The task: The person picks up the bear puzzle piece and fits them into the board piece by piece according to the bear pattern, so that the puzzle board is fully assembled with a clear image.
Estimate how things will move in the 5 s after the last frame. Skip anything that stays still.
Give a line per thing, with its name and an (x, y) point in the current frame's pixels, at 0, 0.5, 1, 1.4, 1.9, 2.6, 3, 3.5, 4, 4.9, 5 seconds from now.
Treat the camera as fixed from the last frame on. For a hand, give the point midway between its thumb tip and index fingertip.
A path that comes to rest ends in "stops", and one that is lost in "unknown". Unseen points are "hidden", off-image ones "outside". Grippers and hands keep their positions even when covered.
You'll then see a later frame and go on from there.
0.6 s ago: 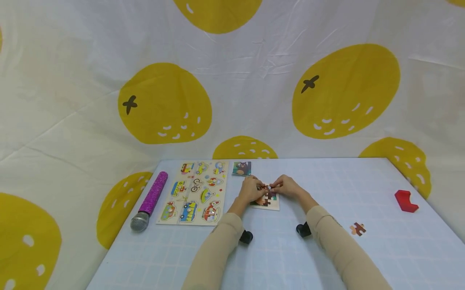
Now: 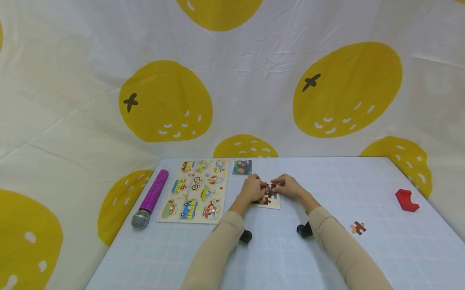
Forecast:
left hand: (267, 188) (268, 188) (270, 189) (270, 191) (261, 185) (256, 188) (260, 189) (259, 185) (259, 187) (262, 192) (262, 192)

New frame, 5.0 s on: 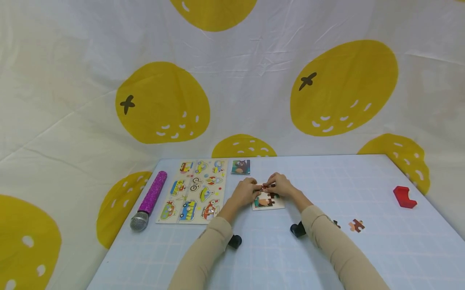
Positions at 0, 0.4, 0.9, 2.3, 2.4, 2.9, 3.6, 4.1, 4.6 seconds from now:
teal and purple corner puzzle piece: hidden hidden hidden (309, 209) (308, 207) (298, 177) (281, 175) (277, 185) (273, 191)
right hand: (264, 189) (264, 188) (270, 184) (313, 214) (313, 210) (300, 177) (285, 172) (276, 183) (272, 192)

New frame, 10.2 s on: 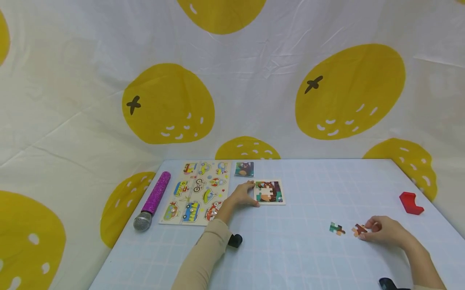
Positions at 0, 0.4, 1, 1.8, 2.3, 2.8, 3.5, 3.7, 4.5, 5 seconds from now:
brown and peach puzzle piece: (360, 230) (359, 230) (359, 221) (302, 167) (284, 172) (270, 183) (269, 187) stops
right hand: (365, 236) (361, 235) (357, 226) (301, 169) (283, 172) (268, 184) (267, 188) stops

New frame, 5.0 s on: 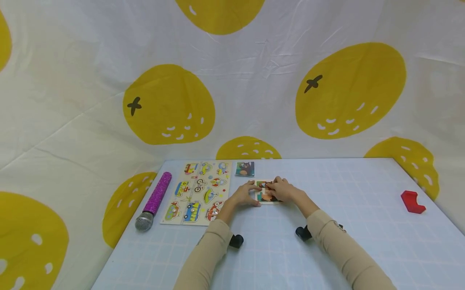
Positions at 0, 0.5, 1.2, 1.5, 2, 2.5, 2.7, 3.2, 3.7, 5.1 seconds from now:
green and orange puzzle piece: (341, 227) (341, 227) (341, 227) (341, 227) (341, 227) (341, 227) (341, 227) (338, 229) (336, 225) (293, 166)
right hand: (268, 190) (267, 191) (269, 195) (269, 196) (270, 195) (292, 187) (314, 192) (340, 220) (340, 228) (295, 166)

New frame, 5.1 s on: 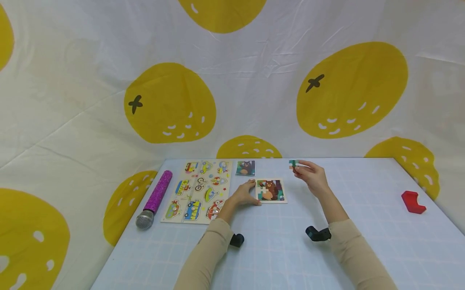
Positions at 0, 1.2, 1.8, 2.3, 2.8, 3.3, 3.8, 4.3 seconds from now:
green and orange puzzle piece: (294, 165) (270, 171) (269, 173) (267, 175) (263, 181) (262, 187) stops
right hand: (296, 165) (274, 171) (272, 172) (270, 173) (266, 177) (264, 185) stops

